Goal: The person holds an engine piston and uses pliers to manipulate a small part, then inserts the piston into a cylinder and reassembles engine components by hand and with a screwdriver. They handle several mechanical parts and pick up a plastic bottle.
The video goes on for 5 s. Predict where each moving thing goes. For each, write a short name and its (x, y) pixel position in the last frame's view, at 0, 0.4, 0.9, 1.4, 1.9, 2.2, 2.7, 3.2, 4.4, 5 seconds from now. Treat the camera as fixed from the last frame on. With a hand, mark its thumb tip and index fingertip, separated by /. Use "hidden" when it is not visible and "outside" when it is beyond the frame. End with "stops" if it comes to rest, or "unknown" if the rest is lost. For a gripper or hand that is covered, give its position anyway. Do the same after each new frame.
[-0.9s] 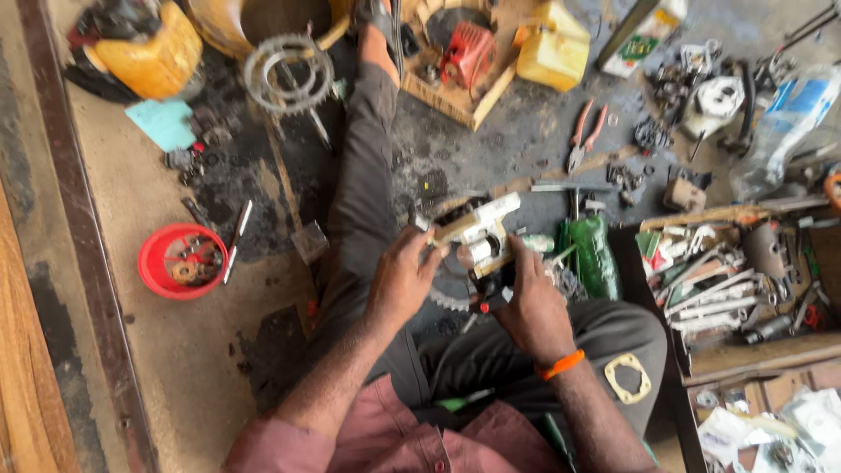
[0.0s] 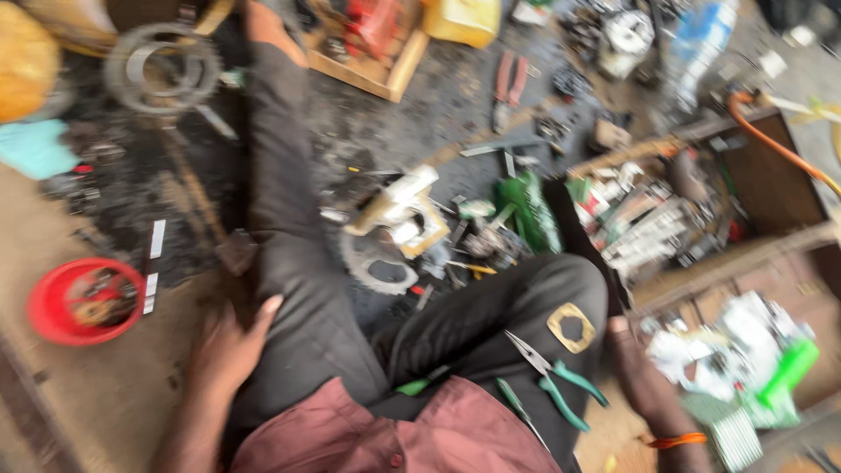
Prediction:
green-handled needle-nose pliers: (549, 376) (537, 353) (500, 395) hidden hidden hidden hidden hidden hidden hidden
grey plastic oil bottle: (532, 11) (532, 11) (532, 11) (532, 11) (532, 11) (532, 11) outside (417, 106) (250, 294) (254, 299)
red bottle cap: hidden hidden hidden hidden outside outside outside (543, 50) (414, 240) (409, 256)
left hand: (272, 297)/(231, 293) (354, 344)/(335, 323) (509, 325)/(505, 294) (382, 347)/(375, 325) (236, 328)/(192, 314) (233, 307)/(196, 295) (224, 309)/(194, 296) (259, 136)/(240, 48) (238, 370)/(170, 255) (236, 373)/(194, 260)
right hand: (609, 318)/(595, 321) (540, 377)/(566, 343) (518, 422)/(531, 382) (556, 325)/(561, 315) (591, 150)/(597, 177) outside outside (529, 103)/(526, 28) (409, 335)/(404, 204) (428, 360)/(385, 254)

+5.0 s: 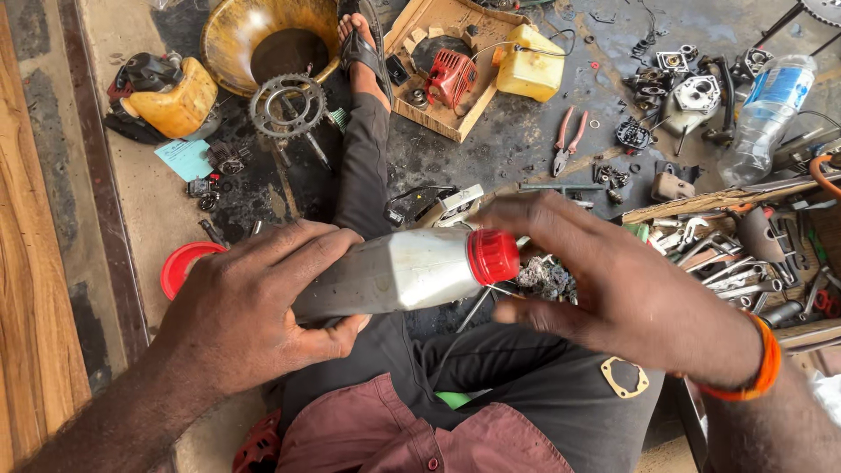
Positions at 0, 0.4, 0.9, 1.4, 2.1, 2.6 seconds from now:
grey plastic oil bottle: (374, 276) (372, 273) (370, 271) (382, 265) (396, 274) (390, 276)
red bottle cap: (493, 256) (495, 265) (494, 263) (530, 276) (518, 287) (513, 290)
left hand: (356, 324)/(348, 238) (354, 319)/(349, 235) (347, 313)/(342, 229) (350, 307)/(344, 227) (389, 317)/(400, 236) (386, 318)/(398, 236)
right hand: (503, 312)/(482, 233) (526, 294)/(479, 238) (509, 296)/(483, 242) (531, 307)/(540, 251) (509, 317)/(512, 267) (503, 318)/(504, 268)

